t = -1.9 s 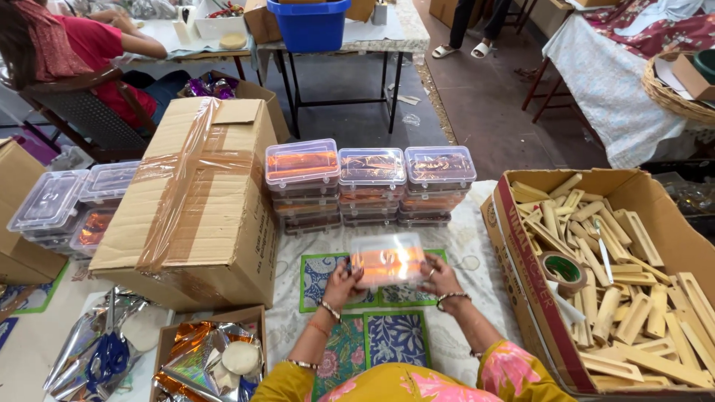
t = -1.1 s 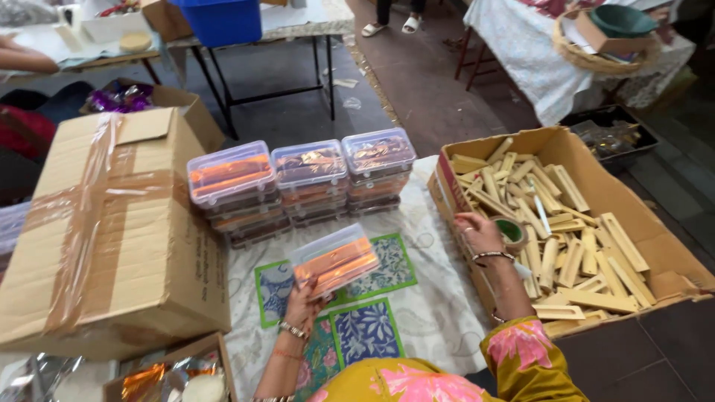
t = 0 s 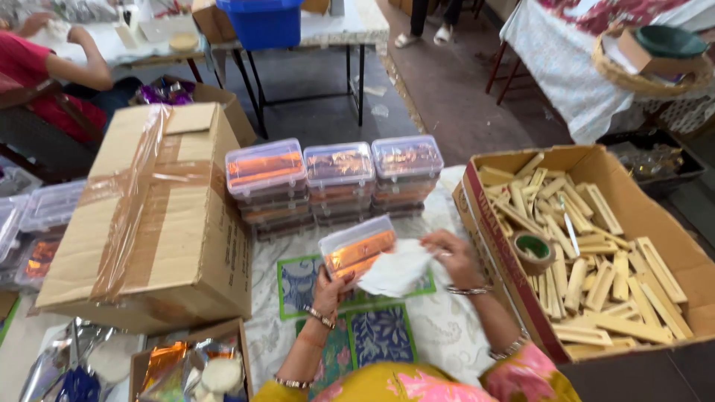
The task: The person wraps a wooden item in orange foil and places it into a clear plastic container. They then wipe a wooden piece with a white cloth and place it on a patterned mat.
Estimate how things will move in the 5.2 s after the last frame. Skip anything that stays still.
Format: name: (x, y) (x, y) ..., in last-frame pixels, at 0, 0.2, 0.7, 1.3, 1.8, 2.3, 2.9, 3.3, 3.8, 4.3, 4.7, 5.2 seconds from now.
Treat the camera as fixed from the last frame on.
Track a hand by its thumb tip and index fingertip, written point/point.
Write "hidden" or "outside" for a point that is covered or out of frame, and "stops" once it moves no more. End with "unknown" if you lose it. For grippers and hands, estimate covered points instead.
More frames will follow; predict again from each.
clear plastic container with orange foil packets: (357, 249) (372, 249) (362, 257) (353, 248) (374, 261) (378, 280) (365, 267) (375, 276) (362, 263) (378, 269) (366, 268) (376, 271)
white cloth: (397, 269) (362, 278) (367, 282) (397, 240) (402, 248) (402, 251) (410, 262) (404, 260) (396, 256) (408, 233) (386, 229) (410, 242)
left hand: (352, 271)/(341, 260) (357, 279)/(347, 261) (349, 273)/(345, 265) (338, 268)/(335, 259) (351, 273)/(347, 262) (360, 282)/(355, 261) (357, 263)/(351, 255) (368, 273)/(360, 259) (352, 260)/(336, 247) (357, 264)/(354, 255) (348, 259)/(346, 254) (349, 263)/(345, 253)
right hand: (439, 253)/(433, 249) (364, 279)/(360, 264) (364, 267)/(363, 239) (397, 230)/(390, 237) (401, 225)/(390, 219) (392, 237)/(384, 240) (410, 248)/(398, 246) (393, 247)/(387, 245) (390, 260)/(384, 256) (398, 240)/(405, 229) (383, 238)/(386, 218) (409, 240)/(394, 240)

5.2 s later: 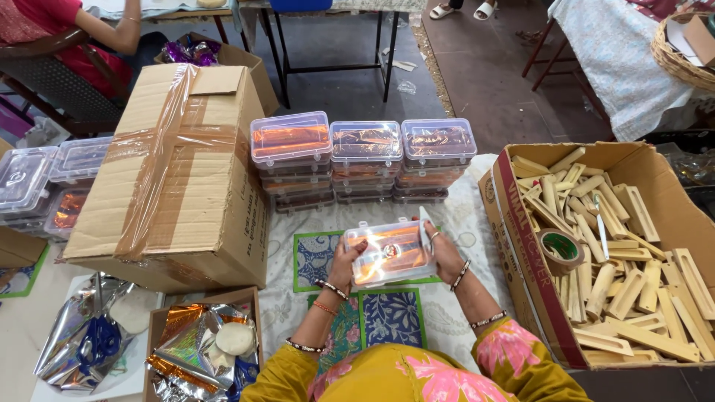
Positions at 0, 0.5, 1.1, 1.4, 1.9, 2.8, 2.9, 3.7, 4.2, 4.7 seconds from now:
clear plastic container with orange foil packets: (389, 252) (377, 234) (369, 233) (381, 245) (382, 252) (380, 244) (383, 247) (380, 255) (358, 239) (386, 262)
white cloth: (426, 227) (422, 225) (404, 250) (424, 229) (418, 227) (368, 259) (364, 260) (417, 227) (399, 260) (399, 291)
left hand: (361, 243)/(358, 231) (353, 236)/(345, 233) (368, 249)/(361, 237) (343, 237)/(351, 230) (355, 246)/(356, 240) (350, 243)/(354, 239) (353, 245)/(357, 241) (351, 243)/(354, 241) (329, 242)/(336, 235) (352, 251)/(371, 254)
right hand: (426, 224)/(410, 223) (425, 221)/(412, 223) (402, 247)/(394, 243) (422, 232)/(413, 232) (416, 229)/(408, 226) (371, 275)/(368, 247) (370, 272)/(369, 242) (419, 225)/(404, 227) (409, 249)/(395, 251) (396, 266)/(381, 264)

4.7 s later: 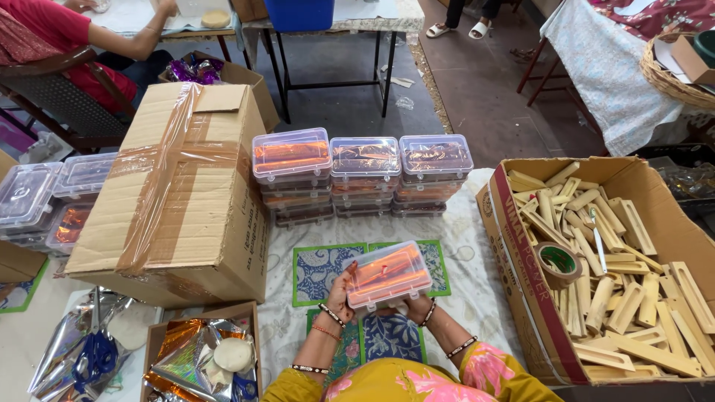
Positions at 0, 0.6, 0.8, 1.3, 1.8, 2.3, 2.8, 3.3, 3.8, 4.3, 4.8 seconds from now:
clear plastic container with orange foil packets: (387, 275) (380, 256) (396, 196) (382, 145) (375, 145) stops
white cloth: (399, 304) (338, 282) (348, 292) (351, 291) (349, 293) (349, 293) (397, 312) (497, 272) hidden hidden hidden
left hand: (353, 263)/(371, 267) (328, 272)/(339, 275) (333, 291)/(335, 288) (336, 290)/(338, 287) (336, 289)/(339, 286) (338, 291)/(339, 288) (388, 305)/(391, 299) (358, 309)/(361, 305) (353, 313)/(357, 309) (360, 316)/(362, 307) (269, 319)/(266, 315)
right hand: (396, 279)/(381, 277) (415, 252)/(412, 248) (433, 203)/(432, 199) (413, 146)/(413, 150) (406, 146)/(406, 152) (415, 201)/(416, 200) (399, 317)/(398, 294) (489, 280)/(489, 263) (458, 342)/(449, 319) (461, 327)/(457, 321) (450, 315)/(447, 311)

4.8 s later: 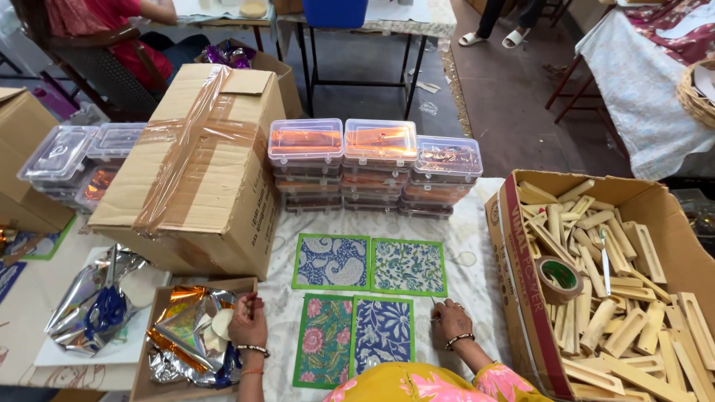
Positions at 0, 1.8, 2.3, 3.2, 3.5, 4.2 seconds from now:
white cloth: hidden hidden (504, 269) (573, 219) (567, 213) (551, 199)
right hand: (438, 318)/(435, 315) (436, 319)/(436, 312) (501, 260)/(504, 260) (570, 216)/(574, 208) (529, 194)/(529, 176) (563, 177)/(577, 169)

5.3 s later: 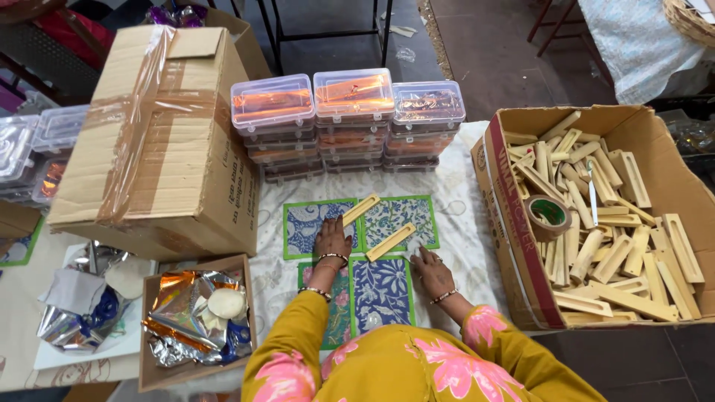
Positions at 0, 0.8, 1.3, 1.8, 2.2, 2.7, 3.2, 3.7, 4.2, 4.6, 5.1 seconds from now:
white cloth: (416, 248) (388, 199) (379, 186) (386, 188) (336, 228) (396, 193) (367, 198) (341, 228) (402, 190) (338, 217) (381, 198)
flat grooved wooden piece: (357, 211) (386, 235) (364, 231) (374, 235) (360, 218) (365, 237) (367, 242) (362, 219) (371, 235) (367, 217) (360, 235)
left hand: (350, 239)/(340, 216) (377, 234)/(386, 241) (355, 228)/(369, 232) (361, 229)/(376, 235) (348, 232)/(357, 228) (365, 238)/(369, 237) (351, 226)/(374, 226) (335, 224)/(364, 224) (369, 235)/(381, 246) (349, 227)/(359, 218) (354, 233)/(369, 235)
right hand: (416, 269)/(412, 256) (393, 208)/(389, 196) (384, 203)/(384, 192) (389, 193)/(386, 187) (339, 237)/(334, 225) (402, 189)/(394, 188) (373, 201)/(369, 197) (348, 235)/(346, 222) (421, 182)/(408, 184) (345, 231)/(335, 217) (396, 198)/(385, 196)

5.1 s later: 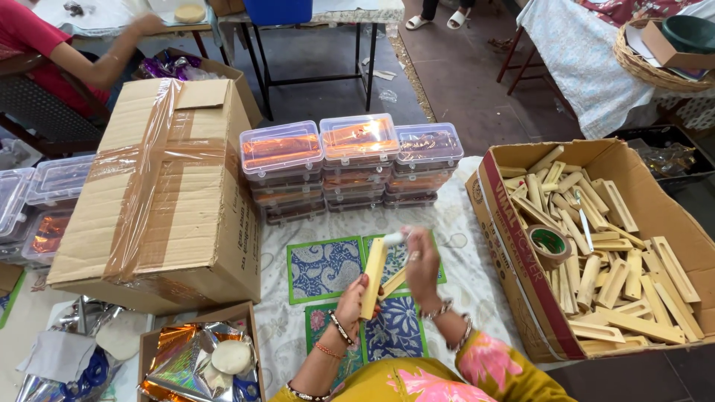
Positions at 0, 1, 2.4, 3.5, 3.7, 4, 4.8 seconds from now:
white cloth: (394, 239) (356, 273) (355, 285) (407, 248) (402, 245) (394, 239) (367, 221)
flat grooved wooden piece: (373, 277) (370, 262) (365, 264) (364, 280) (344, 276) (332, 275) (322, 286)
flat grooved wooden piece: (395, 281) (395, 281) (395, 281) (395, 281) (392, 281) (396, 274) (367, 252)
left hand: (368, 275)/(381, 276) (340, 266)/(371, 262) (340, 268)/(366, 269) (366, 277)/(370, 279) (346, 271)/(345, 277) (336, 282)/(330, 271) (357, 250)/(370, 257)
right hand: (410, 239)/(398, 236) (363, 291)/(354, 270) (363, 300)/(357, 289) (402, 245)/(400, 240) (400, 281)/(392, 265) (397, 283)/(393, 272) (379, 247)/(366, 235)

